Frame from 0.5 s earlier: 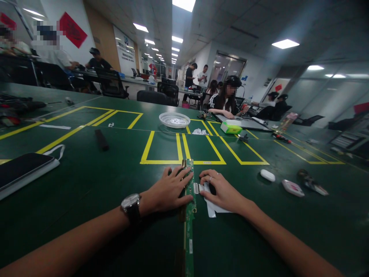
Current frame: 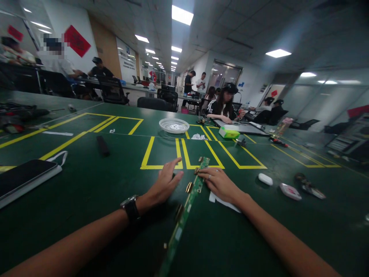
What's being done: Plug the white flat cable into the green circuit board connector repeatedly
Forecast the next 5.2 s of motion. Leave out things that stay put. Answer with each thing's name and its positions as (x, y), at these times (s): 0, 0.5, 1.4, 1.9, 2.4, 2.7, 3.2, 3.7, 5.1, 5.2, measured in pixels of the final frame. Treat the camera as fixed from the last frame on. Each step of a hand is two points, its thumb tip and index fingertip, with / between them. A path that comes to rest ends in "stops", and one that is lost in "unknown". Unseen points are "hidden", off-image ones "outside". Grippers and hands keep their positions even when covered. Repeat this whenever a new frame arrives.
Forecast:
long green circuit board: (189, 202) (204, 171) (190, 212) (190, 213) (191, 213) (191, 212) (189, 214) (190, 212) (192, 206) (190, 212)
white flat cable: (222, 202) (222, 202) (222, 202) (220, 200) (215, 215) (215, 215) (214, 214) (214, 215) (235, 190) (235, 190)
left hand: (182, 172)/(182, 159) (181, 171)/(183, 161) (190, 198)/(195, 180) (192, 201)/(195, 180) (192, 201)/(194, 182) (193, 201)/(194, 182) (192, 203)/(196, 183) (187, 180)/(189, 169) (191, 195)/(194, 174) (193, 203)/(196, 178)
right hand: (208, 180)/(198, 176) (218, 170)/(218, 164) (210, 187)/(202, 183) (210, 187)/(207, 182) (201, 197)/(200, 190) (200, 196)/(200, 190) (200, 197)/(197, 191) (200, 199)/(189, 192) (203, 203)/(192, 195) (203, 203)/(192, 197)

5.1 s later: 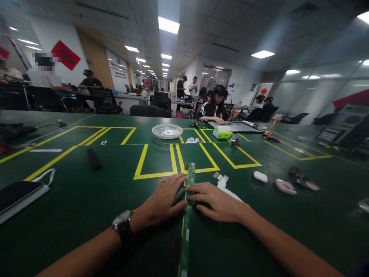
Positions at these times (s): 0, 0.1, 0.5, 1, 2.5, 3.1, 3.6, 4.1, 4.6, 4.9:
long green circuit board: (187, 212) (186, 219) hidden hidden (185, 224) (185, 224) (187, 196) (199, 177) (199, 177) (191, 185)
white flat cable: (227, 191) (227, 191) (224, 193) (209, 219) (209, 219) (209, 220) (224, 196) stops
left hand: (186, 201)/(188, 179) (189, 210)/(191, 182) unknown
right hand: (199, 208)/(187, 201) (199, 208)/(187, 204) (217, 180)/(214, 177) (196, 201)/(195, 195) (195, 204)/(191, 198) (195, 205)/(189, 194) (208, 179)/(201, 176) (216, 173)/(213, 168) (217, 174)/(211, 168) (210, 184)/(200, 177)

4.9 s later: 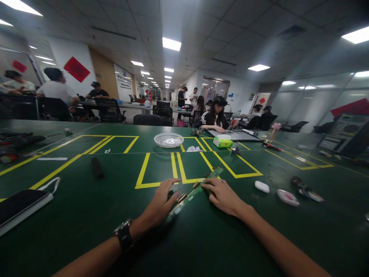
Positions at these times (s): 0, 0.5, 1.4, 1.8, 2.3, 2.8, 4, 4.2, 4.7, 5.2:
long green circuit board: (191, 195) (185, 228) (189, 230) (188, 232) (188, 234) (189, 230) (196, 193) (195, 194) (190, 227) (190, 227)
white flat cable: (224, 207) (224, 207) (206, 228) (207, 228) (209, 228) (209, 230) (220, 202) (220, 202) (220, 202) (221, 210)
left hand: (177, 192)/(180, 182) (182, 210)/(186, 198) (190, 223)/(190, 196) (190, 226)/(191, 196) (189, 228)/(192, 197) (184, 202)/(182, 177) (181, 197)/(183, 181) (180, 193)/(183, 183) (188, 220)/(192, 195) (189, 220)/(192, 196)
right hand: (210, 195)/(201, 186) (206, 203)/(197, 200) (196, 209)/(193, 203) (197, 211)/(192, 207) (196, 211)/(192, 204) (197, 212)/(186, 210) (214, 183)/(212, 177) (212, 185)/(207, 180) (202, 208)/(192, 206) (212, 195)/(208, 189)

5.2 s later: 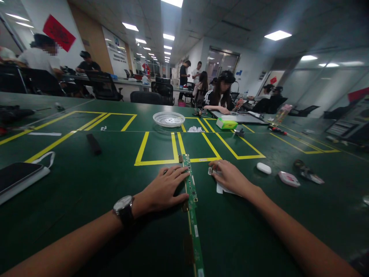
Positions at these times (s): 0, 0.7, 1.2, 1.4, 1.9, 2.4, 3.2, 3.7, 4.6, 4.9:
long green circuit board: (191, 202) (192, 202) (192, 205) (191, 204) (192, 199) (199, 171) (193, 181) (191, 207) stops
white flat cable: (221, 188) (211, 203) (213, 202) (212, 202) (214, 201) (214, 201) (214, 201) (214, 201) (215, 209) (213, 207)
left hand: (189, 196)/(193, 174) (189, 197)/(193, 176) (189, 200)/(196, 178) (189, 200)/(196, 178) (181, 173)/(184, 167) (183, 177)/(186, 167) (184, 178)/(187, 168) (190, 201)/(192, 176) stops
right hand: (213, 174)/(209, 168) (200, 185)/(198, 182) (201, 187)/(197, 186) (201, 187)/(196, 185) (200, 183)/(193, 180) (217, 163)/(216, 158) (213, 169)/(207, 163) (210, 177)/(204, 174) (199, 191)/(197, 188) (199, 193)/(196, 189)

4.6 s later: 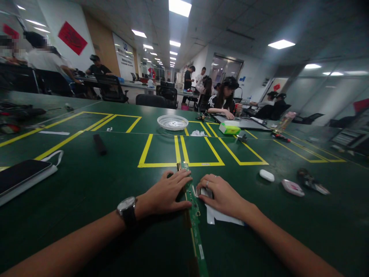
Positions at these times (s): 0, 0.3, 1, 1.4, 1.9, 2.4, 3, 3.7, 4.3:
long green circuit board: (193, 214) (193, 214) (192, 215) (190, 216) (190, 217) (190, 186) (195, 178) (189, 201) (190, 213)
white flat cable: (217, 215) (215, 213) (215, 213) (215, 213) (217, 216) (226, 194) stops
left hand: (192, 206)/(195, 179) (192, 206)/(196, 179) (193, 207)/(197, 179) (192, 208)/(198, 181) (192, 202)/(198, 176) (177, 164)/(181, 157) (180, 170)/(184, 161) (188, 187)/(191, 172) (191, 203)/(194, 180)
right hand: (201, 196)/(199, 192) (201, 197)/(198, 193) (201, 197)/(199, 193) (201, 199)/(197, 194) (201, 199)/(195, 195) (211, 172)/(208, 171) (215, 171)/(213, 166) (200, 203)/(189, 195) (217, 178)/(212, 173)

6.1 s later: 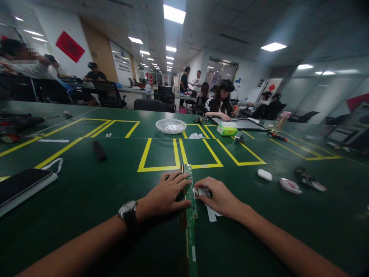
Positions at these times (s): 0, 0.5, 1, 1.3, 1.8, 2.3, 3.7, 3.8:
long green circuit board: (190, 215) (190, 213) (187, 197) (197, 180) (198, 179) (197, 179) (184, 218) (185, 217)
white flat cable: (213, 213) (219, 216) (231, 198) (231, 198) (231, 198) hidden (228, 199) (224, 203)
left hand: (191, 204)/(194, 183) (191, 204)/(195, 184) (182, 178)/(185, 169) (184, 179)/(186, 169) (185, 181)/(187, 171) (184, 181)/(187, 171) (191, 207)/(193, 181) (191, 209)/(193, 179)
right hand: (199, 198)/(194, 189) (200, 198)/(193, 193) (208, 177)/(203, 174) (214, 171)/(213, 169) (214, 173)/(212, 167) (207, 178)/(202, 172) (216, 181)/(212, 177) (211, 186)/(207, 180)

